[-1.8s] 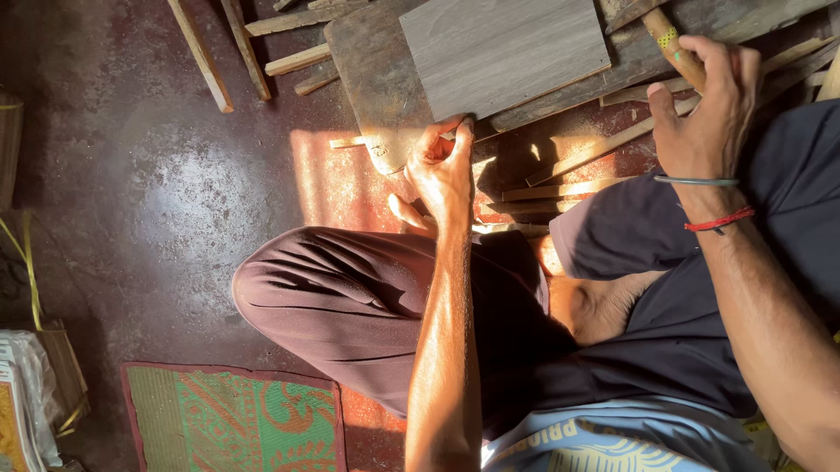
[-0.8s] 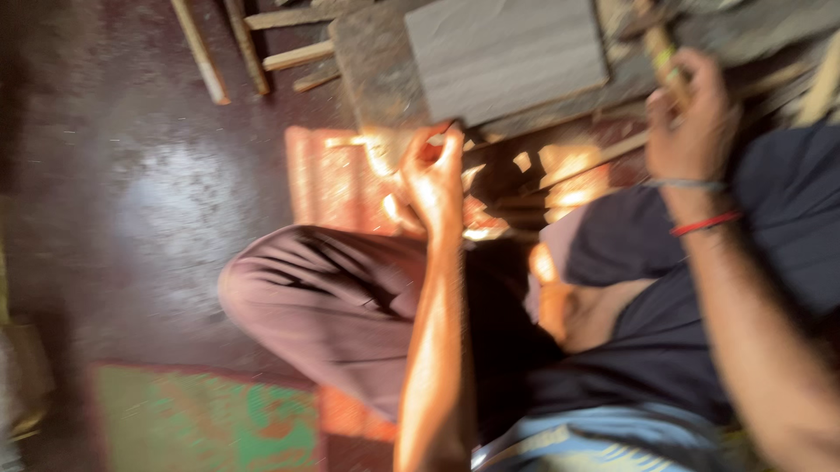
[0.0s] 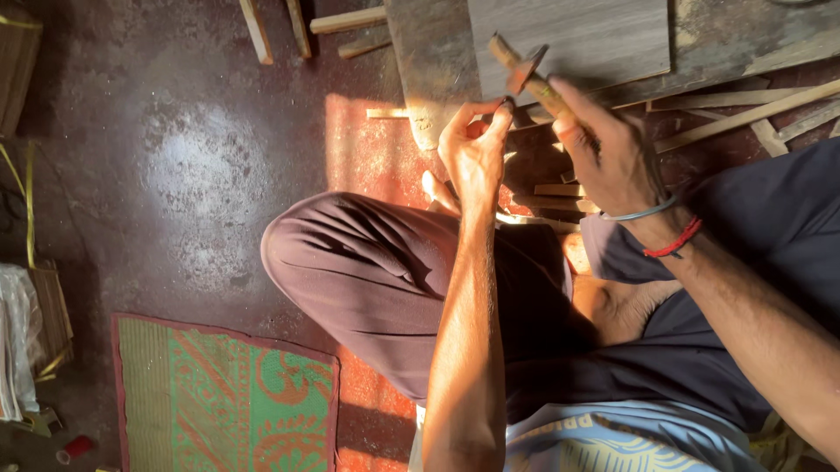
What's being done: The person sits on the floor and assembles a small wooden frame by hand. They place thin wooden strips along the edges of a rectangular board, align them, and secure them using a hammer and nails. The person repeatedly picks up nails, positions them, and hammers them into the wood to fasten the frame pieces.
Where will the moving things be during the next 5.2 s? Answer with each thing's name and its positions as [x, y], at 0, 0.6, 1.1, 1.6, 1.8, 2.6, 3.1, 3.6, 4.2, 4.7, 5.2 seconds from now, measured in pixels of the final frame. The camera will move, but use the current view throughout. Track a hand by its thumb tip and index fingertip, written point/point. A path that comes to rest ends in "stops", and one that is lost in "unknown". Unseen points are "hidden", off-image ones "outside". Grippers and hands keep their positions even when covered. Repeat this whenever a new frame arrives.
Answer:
wooden-handled hammer with blue tape: [551, 100] [545, 108] [543, 95] [552, 102] [548, 104] [539, 99] [534, 99] [540, 89] [697, 58] [730, 55] [806, 73]
grey board edged with two wooden strips: [571, 29] [571, 33] [565, 26] [568, 27] [564, 30] [567, 28] [569, 28] [568, 28] [566, 37] [629, 67] [684, 154]
left hand: [503, 112]/[498, 108] [503, 113]/[498, 108] [499, 113]/[497, 106] [501, 112]/[491, 99] [487, 111]/[475, 99] [487, 107]/[489, 114] [486, 105]/[488, 115] [484, 101]/[487, 111] [483, 118]/[480, 123] [458, 157]/[454, 147] [516, 184]/[513, 162]
right hand: [564, 122]/[561, 82] [570, 131]/[551, 88] [561, 119]/[554, 77] [563, 123]/[562, 82] [565, 126]/[558, 84] [552, 117]/[544, 76] [544, 115]/[536, 71] [559, 115]/[555, 77] [693, 74]/[709, 28] [717, 81]/[738, 42] [608, 151]/[611, 117]

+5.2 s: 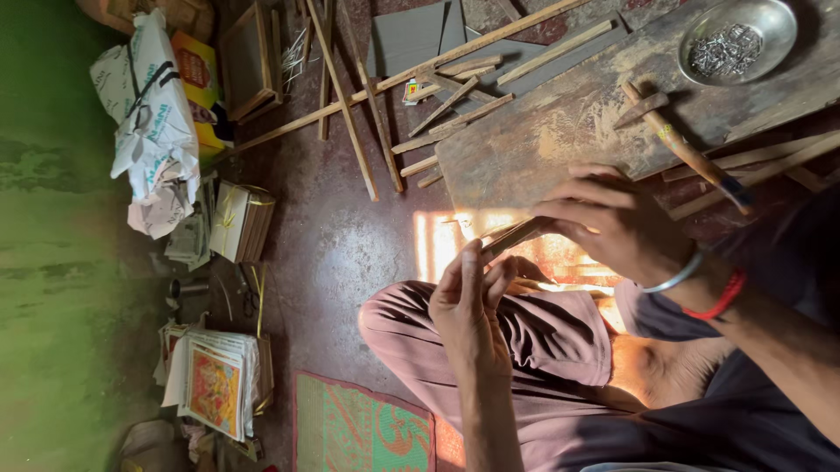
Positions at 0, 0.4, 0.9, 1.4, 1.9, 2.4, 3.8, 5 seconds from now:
grey board edged with two wooden strips: [525, 233] [642, 282] [709, 335] [736, 352] [728, 355] [687, 359] [672, 293] [431, 162]
left hand: [469, 260]/[475, 247] [524, 242]/[506, 215] [617, 267]/[596, 258] [647, 292]/[636, 280] [691, 303]/[680, 286] [567, 298]/[559, 281] [574, 321]/[573, 301] [495, 211]/[472, 188]
right hand: [541, 231]/[529, 212] [619, 258]/[617, 231] [649, 312]/[654, 296] [693, 389]/[691, 315] [726, 416]/[733, 366] [739, 403]/[748, 353] [695, 344]/[707, 300] [544, 225]/[568, 171]

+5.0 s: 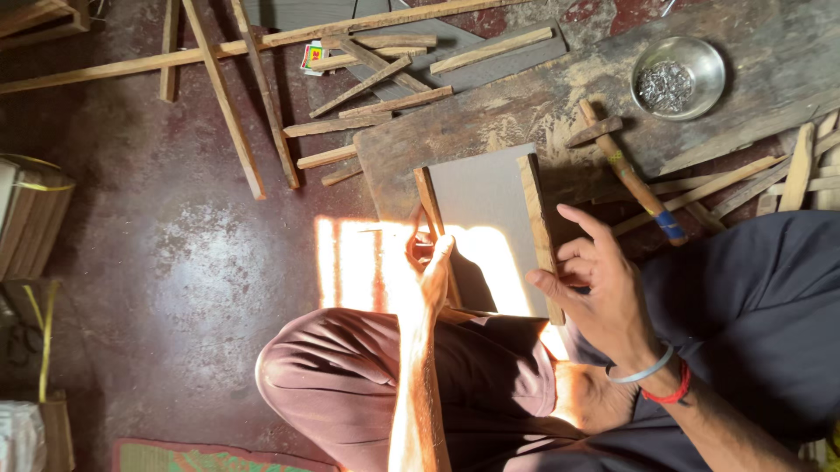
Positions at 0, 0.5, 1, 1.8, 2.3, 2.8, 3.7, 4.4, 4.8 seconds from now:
grey board edged with two wooden strips: [490, 236] [455, 212] [535, 264] hidden hidden hidden hidden hidden hidden
left hand: [449, 238]/[419, 204] [451, 230]/[419, 198] [455, 237]/[424, 200] [546, 380]/[531, 381] [604, 392]/[589, 411] [584, 321]/[563, 325] [515, 251]/[500, 204] [574, 269]/[555, 181] [576, 266]/[553, 180]
right hand: [536, 278]/[567, 211] [541, 232]/[549, 186] [553, 209]/[565, 172] [595, 333]/[599, 338] [649, 356]/[649, 355] [695, 274]/[686, 255] [675, 256]/[664, 241] [536, 255]/[540, 243] [532, 266]/[538, 254]

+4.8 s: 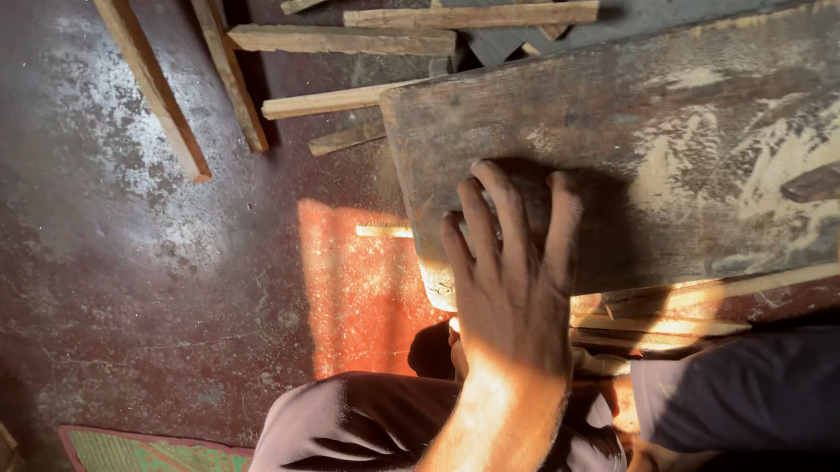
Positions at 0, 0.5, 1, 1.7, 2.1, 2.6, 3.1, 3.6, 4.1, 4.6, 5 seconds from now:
grey board edged with one wooden strip: hidden hidden [666, 273] [574, 254] [583, 257] [566, 253] [560, 247] [562, 252] [577, 234] [600, 238] [600, 238]
short reddish-brown wooden strip: [470, 16] [470, 16] [470, 16] [470, 16] [470, 16] outside outside stops
short weathered wooden strip: [341, 41] [341, 41] [341, 41] [341, 41] [341, 41] [341, 41] [341, 41] [444, 96] [571, 164] [597, 157] [590, 153]
left hand: [554, 301]/[549, 175] [537, 276]/[562, 174] [410, 243]/[482, 191] [465, 215]/[447, 181] [442, 210]/[429, 192] [430, 215]/[419, 193] [443, 208]/[427, 181] [420, 204]/[412, 179] [416, 235]/[386, 161] [478, 222]/[455, 175] [478, 225]/[460, 173]
right hand: [495, 266]/[506, 248] [559, 286]/[571, 270] outside outside [605, 38]/outside outside outside [332, 35]/[328, 23] [643, 222]/[647, 186] [748, 189]/[794, 138] [745, 176]/[791, 122]

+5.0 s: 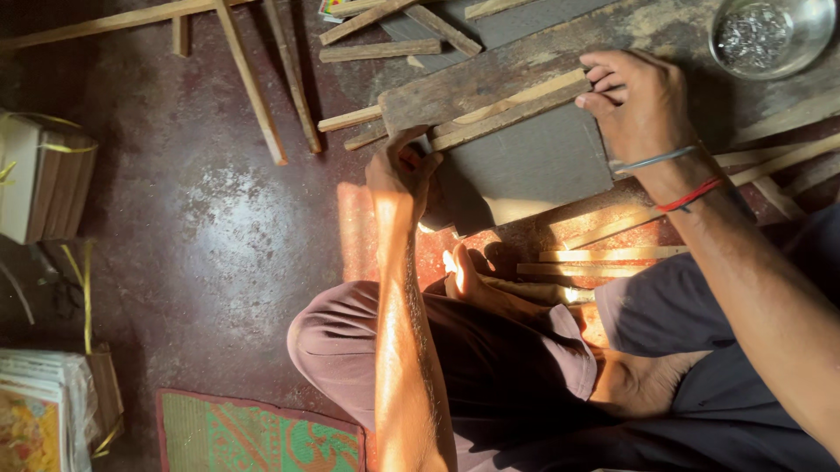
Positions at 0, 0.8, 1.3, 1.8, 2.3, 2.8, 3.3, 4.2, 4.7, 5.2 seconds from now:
grey board edged with one wooden strip: [518, 157] [518, 157] [518, 157] [518, 157] [518, 157] [518, 157] [525, 163] [547, 228] [520, 167] [498, 125]
short weathered wooden strip: [509, 117] [507, 119] [508, 118] [532, 202] [530, 205] [534, 206] [539, 207] [542, 188] hidden hidden
left hand: [438, 158]/[422, 126] [431, 157]/[421, 135] [431, 156]/[419, 131] [455, 244]/[421, 228] [454, 243]/[441, 230] [459, 235]/[441, 234] [460, 243]/[439, 256] [440, 241]/[419, 216] [510, 55]/[504, 54] [600, 77]/[607, 32]
right hand: [580, 98]/[584, 60] [576, 105]/[578, 69] [577, 100]/[580, 76] [609, 187]/[609, 170] [618, 201]/[622, 192] [613, 205]/[619, 189] [613, 203]/[624, 186] [665, 205]/[686, 178] [616, 217]/[612, 216] [533, 249]/[529, 251]

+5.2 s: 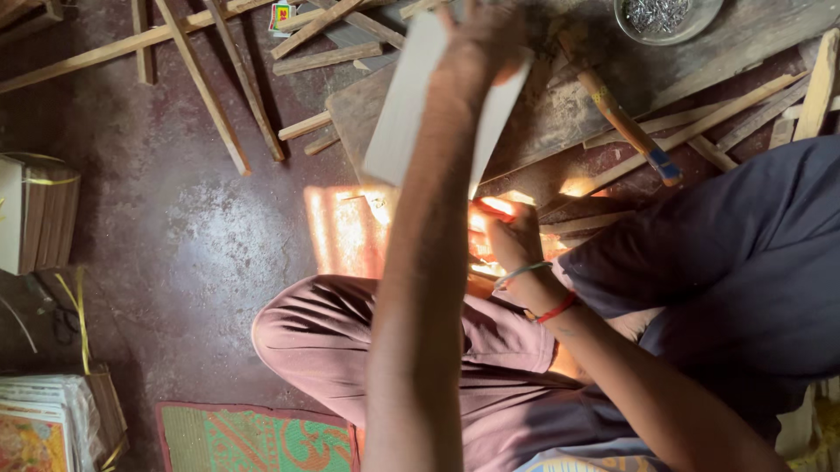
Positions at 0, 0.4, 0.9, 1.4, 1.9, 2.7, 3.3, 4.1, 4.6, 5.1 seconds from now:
grey board edged with one wooden strip: [440, 105] [446, 94] [433, 114] [427, 111] stops
short weathered wooden strip: hidden hidden hidden hidden [495, 131] [461, 159] [461, 159] [439, 181] [444, 178] [438, 178]
left hand: [516, 46]/[518, 4] [517, 87]/[523, 47] [479, 146]/[487, 131] [478, 144]/[476, 133] [477, 152]/[474, 143] [390, 198]/[366, 190] [393, 198]/[368, 192] [487, 165]/[488, 126] [501, 156]/[503, 121] [497, 154]/[503, 119]
right hand: [484, 214]/[481, 217] [454, 217]/[461, 210] [489, 198]/[487, 201] [524, 111]/[508, 84] [524, 117]/[514, 104] [517, 116]/[510, 104] [519, 115]/[512, 105] [516, 117]/[507, 105] [647, 18]/[638, 16] [654, 14]/[650, 17]

